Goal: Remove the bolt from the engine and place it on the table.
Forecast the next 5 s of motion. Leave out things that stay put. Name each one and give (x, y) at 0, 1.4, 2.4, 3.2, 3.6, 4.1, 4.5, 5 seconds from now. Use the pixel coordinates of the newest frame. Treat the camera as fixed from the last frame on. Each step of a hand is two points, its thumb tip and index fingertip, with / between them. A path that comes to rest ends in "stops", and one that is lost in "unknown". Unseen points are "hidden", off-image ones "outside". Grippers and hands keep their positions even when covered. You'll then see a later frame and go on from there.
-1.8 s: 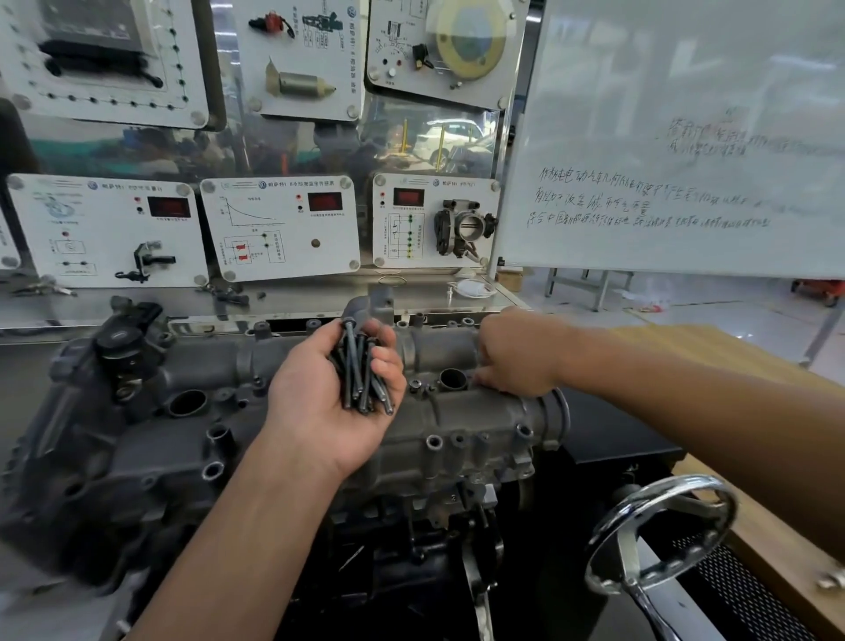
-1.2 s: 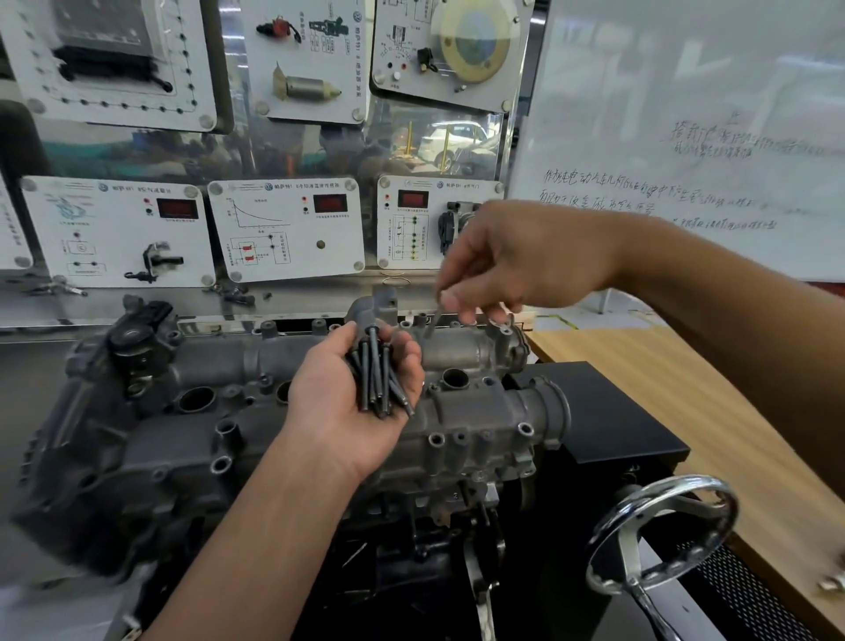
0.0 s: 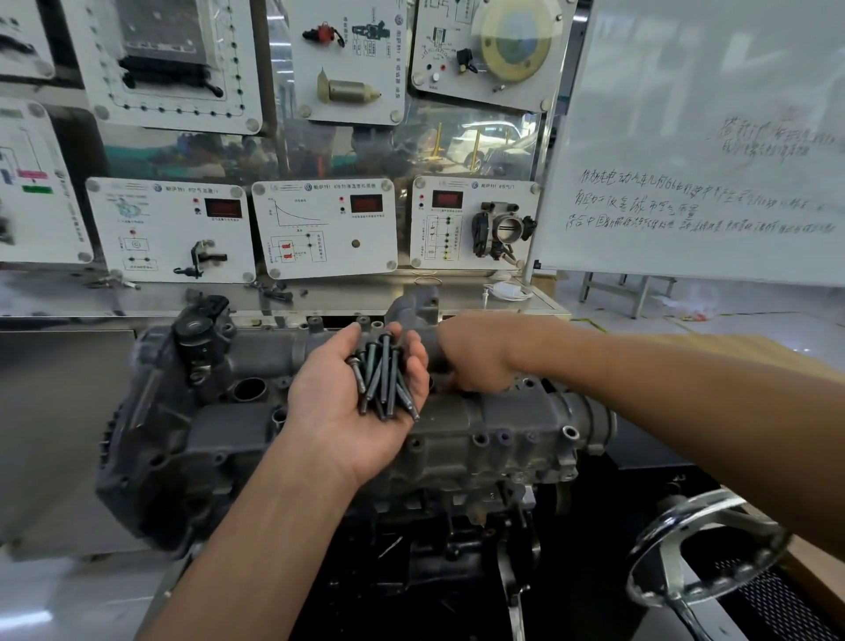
bunch of long dark bolts: (382, 377) (340, 360) (358, 368) (312, 355) (317, 355) (322, 352) (328, 360) (586, 404)
left hand: (362, 322)/(406, 324) (327, 313)/(364, 312) (339, 315)/(382, 316) (302, 303)/(333, 302) (308, 302)/(332, 303) (307, 302)/(336, 304) (313, 307)/(341, 311) (593, 342)/(616, 358)
right hand: (451, 374)/(463, 373) (458, 370)/(466, 376) (432, 325)/(444, 328) (362, 379)/(401, 374) (381, 374)/(387, 375) (369, 381)/(393, 374) (381, 302)/(383, 307) (611, 322)/(618, 315)

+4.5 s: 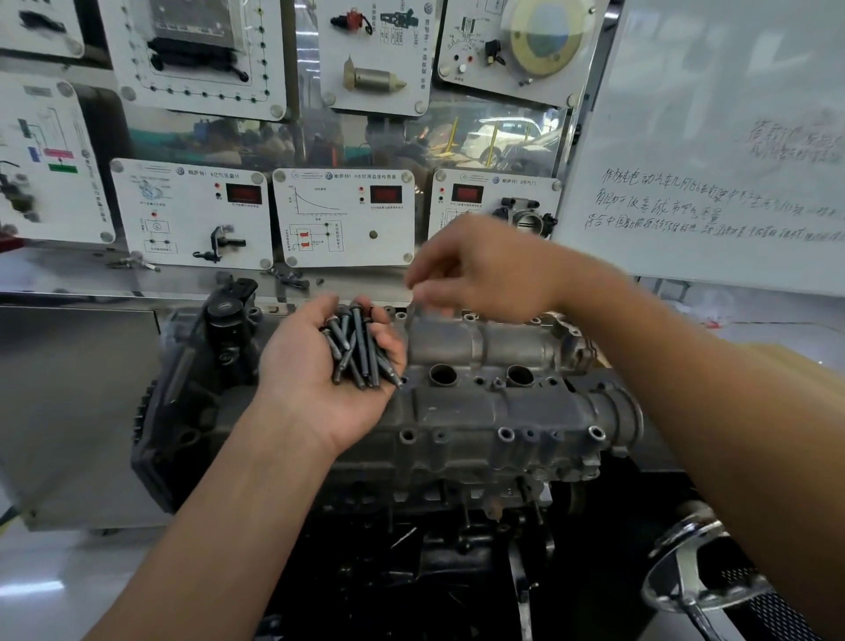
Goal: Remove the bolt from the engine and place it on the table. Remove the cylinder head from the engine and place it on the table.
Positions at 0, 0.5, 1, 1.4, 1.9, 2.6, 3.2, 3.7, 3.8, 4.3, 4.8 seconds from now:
bunch of long dark bolts: (358, 348) (619, 404) outside outside outside hidden hidden hidden hidden hidden outside
grey metal cylinder head cover: (393, 403) (393, 403) (393, 403) (393, 403) (393, 403) (393, 403) (393, 403) (402, 391) (401, 388) (411, 367) (633, 251)
left hand: (344, 294)/(373, 299) (625, 342)/(650, 359) outside outside outside (789, 314)/(803, 293) (270, 312)/(259, 301) (270, 326)/(208, 334) (266, 345)/(205, 332) (261, 331)/(203, 317) (489, 201)/(441, 174)
right hand: (412, 292)/(413, 298) (649, 322)/(655, 315) outside outside outside (768, 345)/(751, 388) (540, 326)/(590, 315) (535, 316)/(546, 339) (538, 319)/(564, 346) (552, 285)/(591, 328) (765, 211)/(804, 260)

